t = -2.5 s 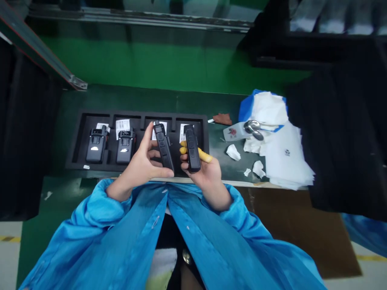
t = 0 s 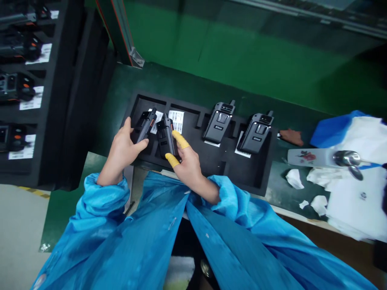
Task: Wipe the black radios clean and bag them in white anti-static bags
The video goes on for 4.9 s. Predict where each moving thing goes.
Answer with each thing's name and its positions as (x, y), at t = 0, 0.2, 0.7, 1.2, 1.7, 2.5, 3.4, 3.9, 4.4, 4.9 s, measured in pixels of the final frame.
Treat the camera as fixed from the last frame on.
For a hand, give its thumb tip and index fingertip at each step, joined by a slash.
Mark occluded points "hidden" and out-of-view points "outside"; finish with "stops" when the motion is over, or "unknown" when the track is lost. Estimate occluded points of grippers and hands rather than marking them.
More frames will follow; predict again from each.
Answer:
black radio: (144, 129) (141, 124) (144, 140) (181, 152) (209, 166) (186, 147) (159, 139) (230, 156) (251, 167) (249, 168)
black radio: (167, 137) (161, 140) (166, 137) (237, 163) (261, 170) (224, 150) (186, 115) (190, 116) stops
small white wipe: (319, 205) (319, 205) (319, 205) (319, 205) (319, 205) (319, 205) (319, 205) (319, 205) (327, 201) outside
left hand: (147, 140)/(130, 117) (146, 141)/(143, 123) (158, 162)/(149, 134) (176, 159)/(168, 132) (211, 177)/(194, 147) (180, 137)/(177, 121) (139, 111)/(168, 128) (219, 137)/(210, 136) (236, 177)/(227, 138) (240, 180)/(231, 146)
right hand: (166, 154)/(170, 131) (158, 158)/(169, 129) (164, 148)/(166, 124) (213, 170)/(215, 151) (261, 168)/(248, 147) (232, 150)/(229, 141) (185, 122)/(190, 104) (319, 179)/(308, 167) (333, 207)/(324, 198) outside

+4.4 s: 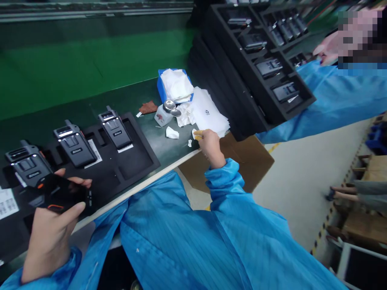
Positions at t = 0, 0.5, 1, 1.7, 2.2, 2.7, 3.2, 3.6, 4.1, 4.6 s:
black radio: (65, 196) (83, 189) (92, 186) (101, 196) (101, 197) (99, 199) (98, 197) (91, 201) outside outside
black radio: (30, 167) (30, 167) (30, 167) (30, 167) (30, 167) (30, 167) (30, 167) (30, 167) (30, 167) (41, 166)
small white wipe: (196, 134) (191, 107) (170, 109) (92, 187) (91, 187) (85, 191) (99, 175) (101, 169) (120, 164) (104, 169)
left hand: (91, 197)/(65, 171) (110, 189)/(84, 169) (111, 188)/(87, 170) (113, 195)/(97, 181) (115, 195)/(101, 181) (114, 196)/(97, 182) (109, 199)/(94, 183) (105, 201)/(88, 182) outside (65, 170)/(15, 158)
right hand: (197, 136)/(193, 134) (190, 108)/(189, 103) (178, 114)/(173, 112) (108, 183)/(94, 194) (104, 187)/(99, 196) (105, 184)/(83, 201) (112, 174)/(93, 185) (118, 166)/(97, 175) (132, 165)/(122, 172) (112, 170)/(100, 174)

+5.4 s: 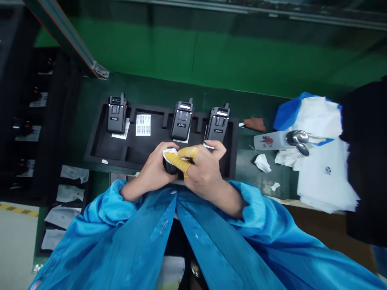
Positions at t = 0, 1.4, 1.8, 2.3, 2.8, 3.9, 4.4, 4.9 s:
black radio: (171, 162) (179, 164) (177, 162) (153, 115) stops
black radio: (181, 122) (181, 122) (181, 122) (181, 122) (184, 119) (191, 162) stops
small white wipe: (169, 153) (185, 156) (187, 153) (204, 153) (219, 156) (213, 151) (201, 159) (213, 152)
left hand: (175, 170)/(178, 150) (177, 171)/(187, 153) (176, 170)/(185, 152) (164, 121)/(150, 95) (192, 124)/(183, 92) (188, 170)/(202, 153) (187, 170)/(200, 153) (190, 169)/(200, 150)
right hand: (187, 160)/(165, 159) (201, 163)/(182, 163) (202, 160)/(185, 159) (219, 164)/(203, 160) (233, 166)/(217, 153) (227, 161)/(209, 157) (220, 164)/(202, 162) (225, 159)/(210, 157)

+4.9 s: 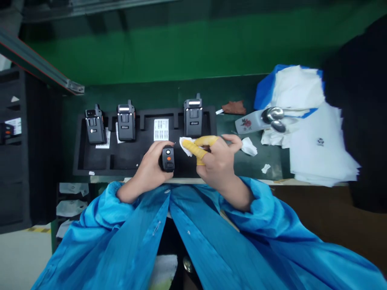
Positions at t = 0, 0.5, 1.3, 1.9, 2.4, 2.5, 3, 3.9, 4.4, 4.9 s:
black radio: (167, 159) (161, 119) stops
black radio: (193, 118) (193, 118) (189, 140) (192, 156) (192, 155) (193, 155) (192, 154) (197, 125) stops
small white wipe: (186, 145) (217, 142) (222, 132) (199, 150) (194, 147) (196, 150) (198, 144) (274, 112) (194, 109) (187, 110)
left hand: (169, 166)/(174, 145) (173, 113)/(163, 92) (189, 152)/(198, 124) (189, 162)/(203, 141) (191, 162)/(203, 142) (190, 161)/(202, 141) (191, 160)/(202, 141) (201, 126)/(193, 96) (192, 157)/(195, 139) (191, 155)/(195, 139)
right hand: (198, 151)/(184, 151) (232, 154)/(215, 146) (235, 141)/(219, 129) (219, 157)/(199, 156) (208, 154)/(191, 155) (214, 153)/(197, 154) (215, 149)/(199, 151) (300, 122)/(282, 115) (205, 112)/(195, 116) (197, 114)/(190, 119)

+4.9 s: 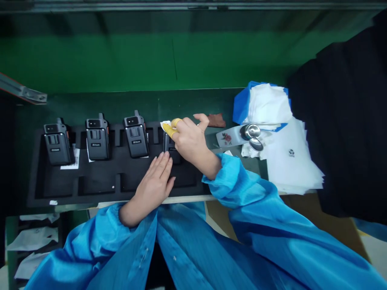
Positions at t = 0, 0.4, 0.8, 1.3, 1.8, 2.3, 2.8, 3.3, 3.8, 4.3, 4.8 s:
small white wipe: (166, 126) (188, 124) (173, 129) (167, 125) (194, 131) (180, 148) (180, 150) (269, 132) (280, 132) (200, 142) (223, 135)
left hand: (172, 175)/(175, 158) (171, 176)/(176, 156) (171, 176)/(176, 155) (171, 176)/(176, 155) (172, 176)/(176, 156) (172, 177)/(175, 168) (172, 178)/(175, 169) (173, 171)/(174, 172) (175, 156)/(174, 162) (175, 176)/(179, 164) (173, 177)/(177, 166)
right hand: (176, 131)/(170, 135) (193, 129)/(187, 134) (181, 134)/(175, 140) (177, 129)/(174, 138) (203, 139)/(194, 144) (183, 154)/(180, 159) (187, 156)/(183, 162) (267, 147)/(263, 138) (273, 143)/(272, 136) (213, 151)/(204, 147) (234, 145)/(225, 141)

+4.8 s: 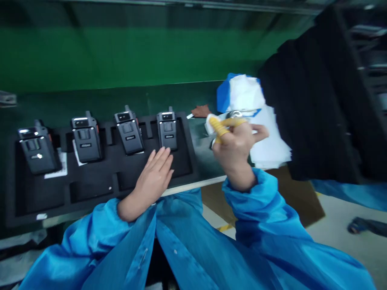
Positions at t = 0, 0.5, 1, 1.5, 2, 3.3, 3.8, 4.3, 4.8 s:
small white wipe: (211, 123) (237, 111) (122, 115) (124, 121) (121, 117) (128, 140) (132, 137) (238, 117) hidden
left hand: (171, 169)/(173, 157) (146, 171)/(144, 153) (142, 170)/(141, 155) (141, 169)/(142, 155) (142, 169)/(141, 155) (142, 169)/(142, 155) (142, 170)/(141, 155) (124, 171)/(124, 157) (104, 171)/(98, 156)
right hand: (222, 131)/(213, 128) (238, 119)/(232, 116) (130, 116)/(131, 123) (131, 122)/(131, 127) (131, 120)/(133, 126) (138, 144)/(143, 151) (137, 142)/(140, 148) (239, 108)/(244, 125) unknown

